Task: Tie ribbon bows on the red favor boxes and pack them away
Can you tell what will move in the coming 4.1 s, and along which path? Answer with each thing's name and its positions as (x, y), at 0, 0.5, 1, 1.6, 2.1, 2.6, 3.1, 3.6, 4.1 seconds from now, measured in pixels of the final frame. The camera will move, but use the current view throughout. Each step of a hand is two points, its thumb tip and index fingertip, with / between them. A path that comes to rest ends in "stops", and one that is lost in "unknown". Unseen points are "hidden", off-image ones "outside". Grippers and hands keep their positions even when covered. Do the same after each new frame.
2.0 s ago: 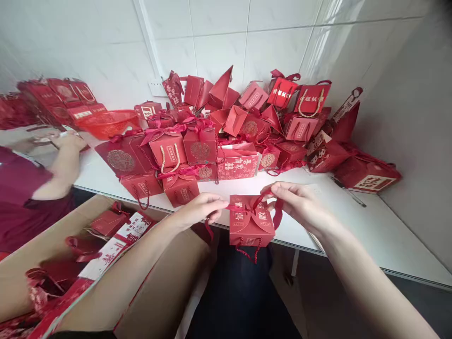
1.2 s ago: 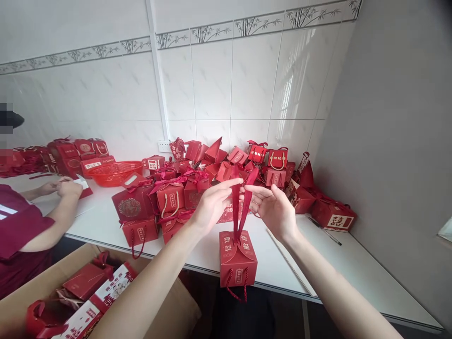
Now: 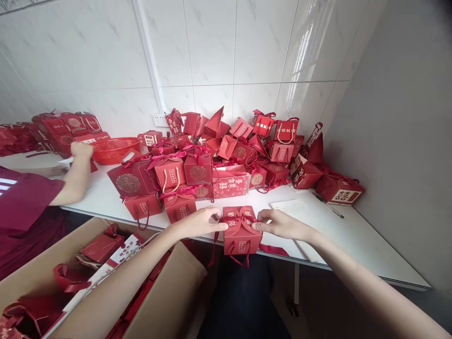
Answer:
left hand: (227, 225)/(220, 224) (228, 219)/(216, 226) (225, 221)/(219, 230) (220, 221)/(211, 229) (225, 216)/(220, 219) (224, 210)/(228, 212) (228, 209)/(228, 213) (235, 200)/(237, 205) (234, 202)/(233, 203)
right hand: (251, 225)/(261, 230) (254, 219)/(263, 226) (260, 221)/(266, 228) (260, 221)/(263, 228) (237, 210)/(236, 215) (239, 210)/(228, 210) (236, 213)/(233, 203) (236, 215)/(233, 210) (235, 216)/(240, 210)

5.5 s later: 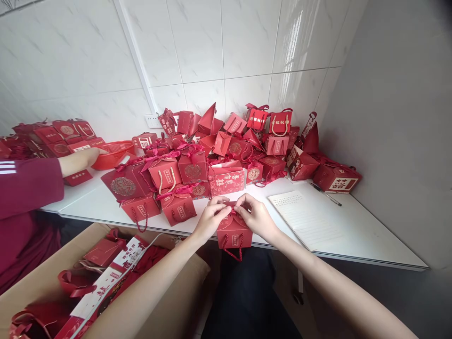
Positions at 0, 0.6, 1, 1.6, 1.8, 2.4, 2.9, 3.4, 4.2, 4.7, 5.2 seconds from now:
left hand: (229, 207)/(232, 215) (229, 205)/(231, 218) (228, 204)/(230, 216) (229, 206)/(232, 217) (227, 204)/(231, 214) (221, 205)/(222, 215) (224, 204)/(223, 215) (224, 215)/(224, 221) (228, 211)/(224, 220) (226, 209)/(221, 218) (225, 212)/(218, 219)
right hand: (237, 207)/(237, 209) (236, 213)/(237, 213) (236, 211)/(238, 215) (235, 214)/(237, 216) (237, 211)/(240, 216) (251, 208)/(248, 213) (251, 210)/(247, 214) (248, 211)/(243, 212) (238, 212)/(248, 221) (243, 215)/(251, 220) (249, 199)/(254, 212)

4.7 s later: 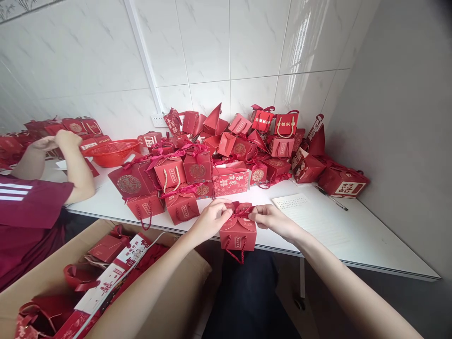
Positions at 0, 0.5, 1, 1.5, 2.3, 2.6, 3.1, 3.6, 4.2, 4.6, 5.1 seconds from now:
red favor box with satin ribbon: (238, 229) (238, 229) (238, 229) (238, 229) (242, 228) (243, 228) (242, 228) (243, 228) (242, 228) (242, 227) (233, 218)
left hand: (231, 210)/(225, 219) (230, 213)/(222, 219) (229, 211)/(224, 216) (228, 215)/(243, 208) (231, 215)/(241, 200) (231, 214)/(240, 200) (230, 212)/(223, 216) (228, 212)/(222, 220) (228, 212)/(222, 220) (234, 224)/(225, 209) (214, 197)/(208, 191)
right hand: (248, 216)/(256, 222) (254, 200)/(258, 214) (242, 194)/(245, 198) (235, 202)/(234, 204) (246, 208)/(261, 219) (250, 210)/(263, 221) (249, 210)/(262, 221) (251, 210)/(263, 220) (253, 212)/(266, 221) (266, 207)/(261, 210) (259, 246)/(254, 242)

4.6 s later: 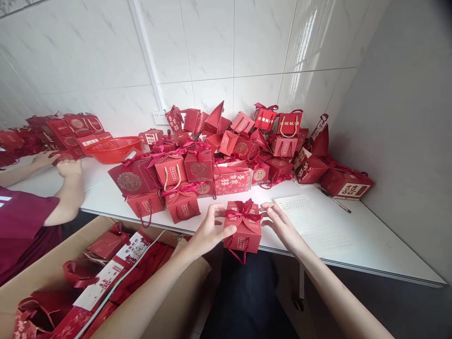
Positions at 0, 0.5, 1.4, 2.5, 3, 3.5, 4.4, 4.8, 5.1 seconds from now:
red favor box with satin ribbon: (243, 227) (234, 218) (240, 221) stops
left hand: (235, 224)/(226, 208) (215, 196)/(209, 190) (236, 207)/(236, 208) (237, 207)/(236, 207) (224, 199)/(216, 211) (227, 205)/(220, 214) (226, 204)/(218, 213) (226, 199)/(221, 207) (227, 202)/(221, 205)
right hand: (268, 207)/(262, 211) (260, 248)/(255, 243) (241, 242)/(248, 256) (263, 237)/(273, 252) (242, 192)/(255, 208) (245, 200)/(255, 210) stops

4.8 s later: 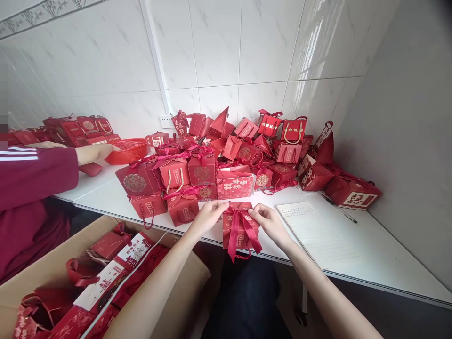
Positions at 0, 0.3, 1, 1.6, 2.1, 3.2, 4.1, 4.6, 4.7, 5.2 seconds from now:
red favor box with satin ribbon: (239, 226) (240, 226) (239, 227) (240, 227) (240, 228) (240, 227) (245, 221) (257, 219) (260, 221) (262, 230)
left hand: (228, 204)/(223, 212) (228, 206)/(222, 210) (226, 203)/(219, 214) (228, 209)/(222, 213) (227, 210)/(222, 213) (224, 215)/(223, 216) (235, 208)/(232, 211) (268, 249)/(276, 251) (273, 260)/(284, 257) (287, 292)/(301, 300)
right hand: (249, 208)/(257, 218) (249, 208)/(257, 219) (248, 208)/(258, 219) (248, 208)/(257, 219) (250, 208)/(259, 219) (255, 213)/(261, 226) (245, 240)/(260, 197) (254, 247)/(293, 200) (258, 248)/(300, 202) (260, 253)/(312, 208)

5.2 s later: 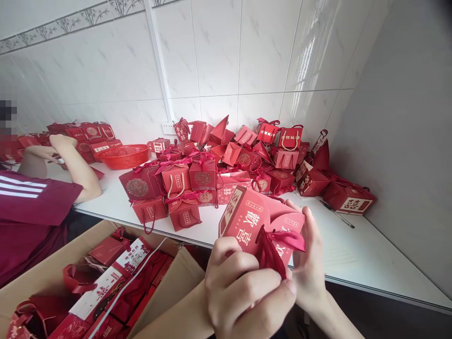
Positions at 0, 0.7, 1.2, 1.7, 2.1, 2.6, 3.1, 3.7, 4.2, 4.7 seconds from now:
red favor box with satin ribbon: (261, 231) (267, 227) (264, 227) (268, 230) (269, 230) (268, 232) (268, 233) (269, 232) (272, 245) (274, 246)
left hand: (284, 286)/(297, 293) (214, 208)/(217, 203) (246, 227)/(247, 185) (236, 218)/(247, 198) (245, 225)/(250, 194) (236, 220)/(247, 196) (231, 215)/(235, 202) (275, 265)/(288, 269) (293, 291)/(317, 315) unknown
right hand: (260, 254)/(307, 210) (261, 249)/(313, 220) (264, 248)/(308, 222) (274, 247)/(309, 225) (274, 248)/(313, 223) (270, 252)/(311, 220) (269, 251)/(311, 212) (265, 257)/(313, 213) (274, 268)/(329, 216) (274, 276)/(331, 215)

